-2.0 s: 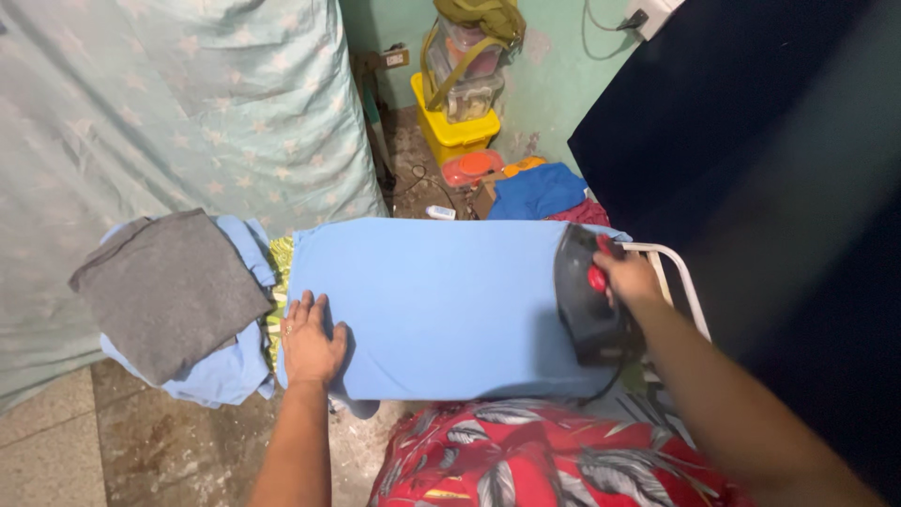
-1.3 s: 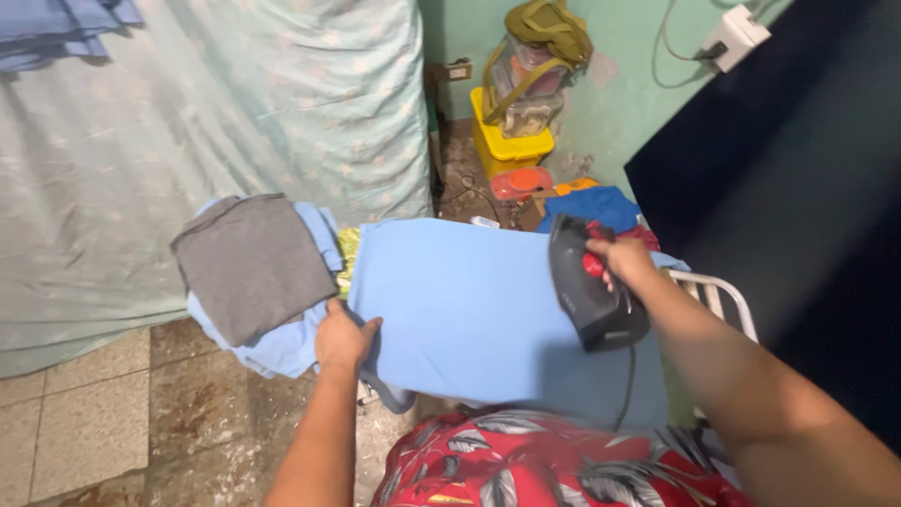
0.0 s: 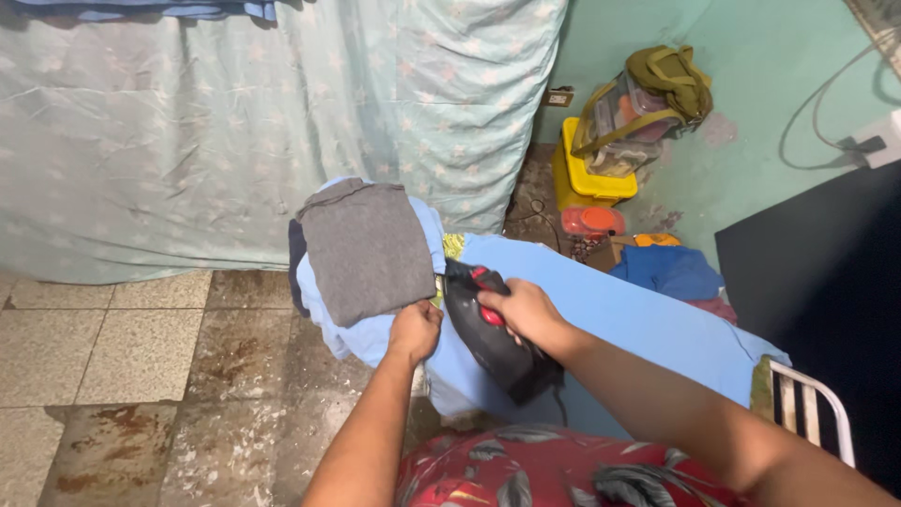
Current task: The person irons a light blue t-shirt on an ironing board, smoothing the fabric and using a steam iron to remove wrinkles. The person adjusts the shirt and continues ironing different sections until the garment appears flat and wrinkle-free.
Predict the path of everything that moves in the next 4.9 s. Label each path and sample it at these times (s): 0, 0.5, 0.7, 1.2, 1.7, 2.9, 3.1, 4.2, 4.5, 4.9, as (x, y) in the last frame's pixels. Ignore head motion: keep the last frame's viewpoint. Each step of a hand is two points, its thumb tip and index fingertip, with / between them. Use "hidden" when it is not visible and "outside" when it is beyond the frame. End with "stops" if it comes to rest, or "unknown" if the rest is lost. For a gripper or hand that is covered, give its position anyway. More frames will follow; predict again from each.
black and red steam iron: (497, 332) (529, 378) (500, 356) (496, 389) (672, 441) outside outside outside stops
light blue t-shirt: (591, 331) (596, 333) (599, 339) (602, 347) (590, 362) (590, 362) (590, 362) (678, 321) (717, 266) (611, 360)
left hand: (438, 312)/(435, 317) (439, 329)/(436, 323) (437, 359)/(426, 337) (416, 338)/(413, 332) (499, 354)/(491, 312) (551, 401)/(552, 365) (507, 391)/(502, 364) (500, 205)/(493, 216) (527, 187)/(527, 180) (466, 332)/(457, 320)
right hand: (481, 296)/(498, 309) (522, 365)/(531, 349) (489, 332)/(501, 339) (492, 388)/(504, 378) (655, 436)/(648, 418) (869, 433)/(875, 463) (874, 427)/outside outside outside (750, 441)/(734, 433)

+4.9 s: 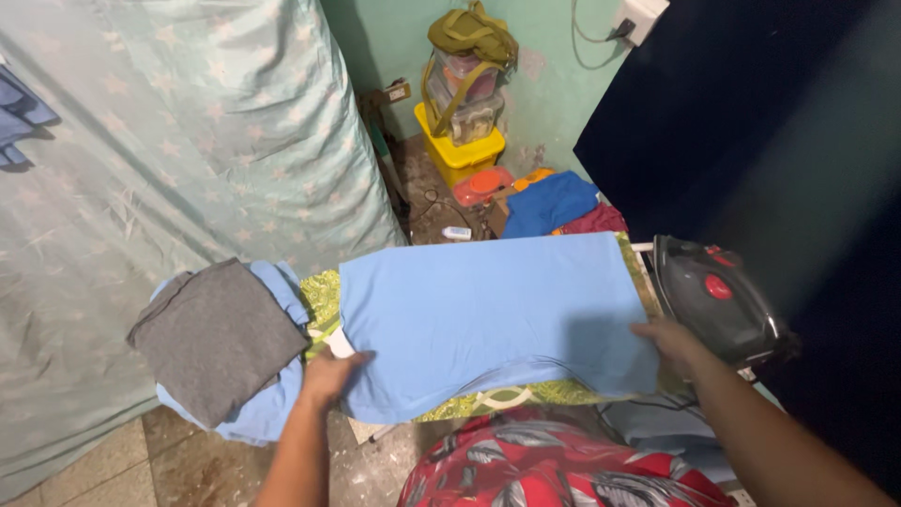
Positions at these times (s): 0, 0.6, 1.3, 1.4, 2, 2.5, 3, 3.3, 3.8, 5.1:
black and red steam iron: (715, 300) (715, 300) (715, 300) (709, 308) (583, 322) (617, 268) (507, 275) (615, 274) (625, 343) (614, 403)
left hand: (359, 357)/(351, 349) (343, 350)/(332, 347) (444, 337)/(425, 304) (492, 341)/(473, 303) (490, 344)/(462, 309) (480, 348)/(451, 311) (480, 343)/(451, 307) (479, 344)/(451, 307) (456, 343)/(443, 311) (398, 348)/(376, 326)
right hand: (629, 324)/(621, 323) (637, 315)/(641, 317) (718, 281)/(737, 276) (717, 276)/(752, 280) (556, 296)/(571, 296) (596, 240)/(605, 236) (487, 255)/(497, 243) (600, 253)/(609, 252) (615, 334)/(613, 317) (599, 383)/(604, 365)

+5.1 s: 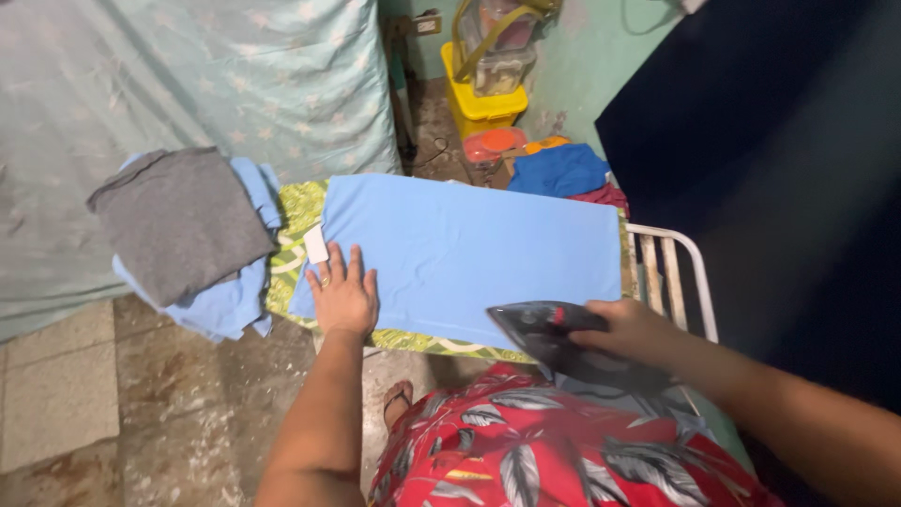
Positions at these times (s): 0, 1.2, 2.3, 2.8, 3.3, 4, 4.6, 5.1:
black and red steam iron: (574, 345) (566, 344) (568, 341) (595, 242) (586, 333) (518, 241) (376, 231) (376, 213)
left hand: (372, 274)/(353, 247) (474, 311)/(458, 272) (479, 288)/(462, 253) (492, 314)/(481, 273) (492, 311)/(481, 271) (314, 261)/(286, 245) (307, 252)/(310, 259) (305, 248)/(309, 259)
right hand: (565, 341)/(574, 327) (572, 328)/(575, 329) (565, 324)/(567, 305) (594, 197)/(607, 217) (590, 311)/(600, 305) (507, 210)/(522, 228) (351, 203)/(367, 210) (349, 190)/(368, 181)

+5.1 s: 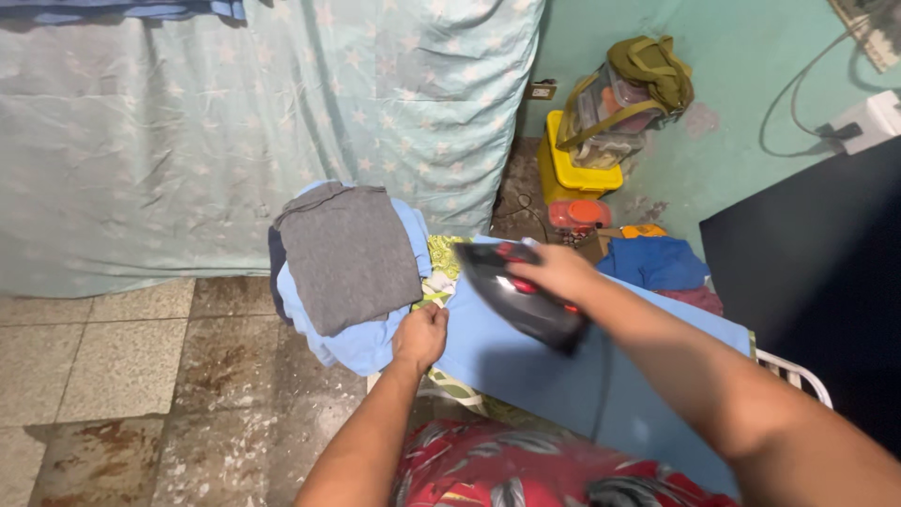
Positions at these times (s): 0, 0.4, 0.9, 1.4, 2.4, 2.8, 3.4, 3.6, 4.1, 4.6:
black and red steam iron: (521, 293) (499, 281) (638, 331) (505, 345) (498, 390) (489, 395) (533, 393) (502, 360) (499, 380) (671, 362)
light blue t-shirt: (584, 366) (575, 356) (569, 354) (590, 347) (594, 341) (597, 345) (597, 338) (601, 339) (614, 347) (591, 369)
left hand: (446, 310)/(441, 319) (443, 311)/(440, 320) (442, 310)/(437, 317) (443, 341)/(434, 325) (398, 359)/(395, 361) (395, 353)/(393, 352) (397, 355)/(399, 353) (403, 345)/(405, 341) (409, 331)/(412, 327) (465, 335)/(442, 320)
right hand: (510, 269)/(521, 260) (484, 250)/(499, 261) (628, 300)/(634, 297) (493, 319)/(511, 326) (491, 383)/(506, 364) (479, 391)/(498, 370) (518, 375)/(535, 359) (488, 339)/(509, 331) (490, 368)/(510, 353) (663, 334)/(666, 328)

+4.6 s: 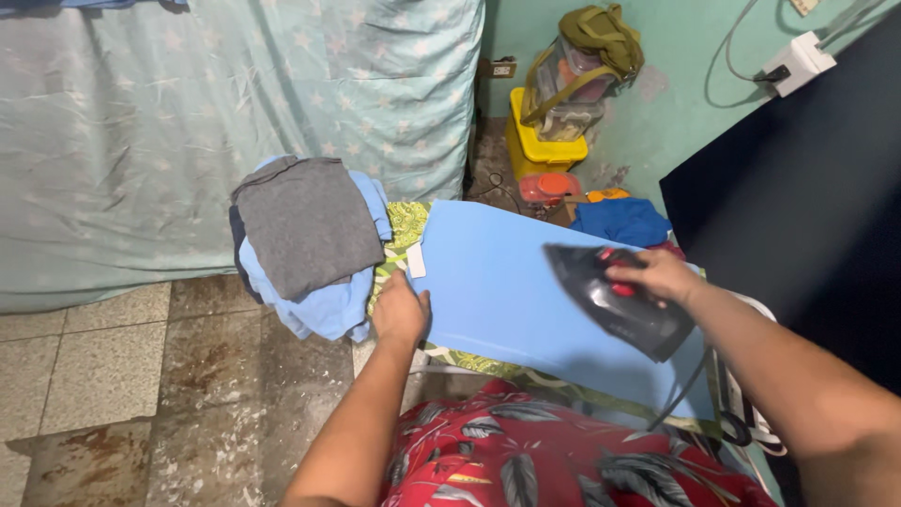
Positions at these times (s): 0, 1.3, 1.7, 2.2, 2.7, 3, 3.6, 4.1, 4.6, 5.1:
black and red steam iron: (619, 299) (453, 241) (610, 266) (570, 297) (622, 339) (476, 243) (485, 228) (629, 293) (617, 325) (704, 325)
left hand: (425, 294)/(402, 283) (400, 274)/(399, 282) (403, 277)/(394, 257) (464, 293)/(454, 258) (445, 286)/(433, 251) (436, 283)/(416, 249) (429, 282)/(414, 250) (432, 284)/(418, 251) (432, 283)/(416, 250) (495, 341)/(495, 301)
right hand: (609, 272)/(614, 269) (450, 214)/(478, 206) (612, 237)/(627, 240) (563, 299)/(566, 299) (625, 333)/(626, 336) (477, 237)/(496, 254) (473, 222)/(497, 215) (631, 274)/(633, 288) (612, 312)/(622, 305) (705, 283)/(707, 313)

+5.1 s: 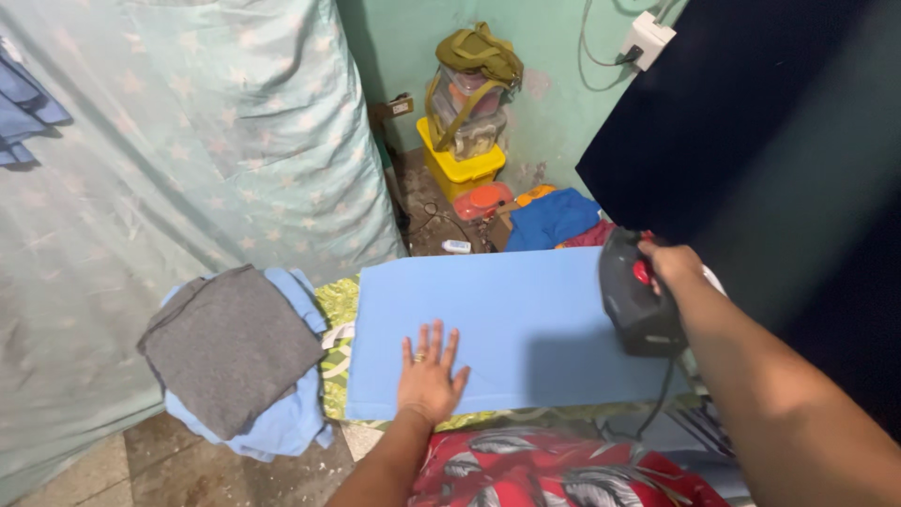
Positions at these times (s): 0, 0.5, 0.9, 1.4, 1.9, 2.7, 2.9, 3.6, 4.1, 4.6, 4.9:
black and red steam iron: (642, 293) (647, 296) (519, 351) (448, 371) (594, 363) (734, 309) (768, 295) stops
light blue t-shirt: (507, 334) (507, 334) (506, 302) (511, 301) (506, 320) (521, 325) (560, 319) (542, 89) (556, 183) (533, 328) (530, 325)
left hand: (465, 371)/(453, 331) (444, 344)/(420, 310) (361, 363)/(343, 357) (324, 348)/(323, 351) (431, 358)/(397, 329) (375, 364)/(356, 368) (408, 291)/(398, 302) outside (238, 5)/outside (425, 316)/(419, 312) (394, 360)/(390, 337)
right hand: (638, 244)/(649, 271) (626, 267)/(633, 274) (493, 337)/(499, 319) (423, 362)/(434, 346) (574, 342)/(580, 331) (705, 273)/(730, 260) (583, 403)/(585, 336) outside outside (646, 308)/(627, 323) (672, 284)/(652, 281)

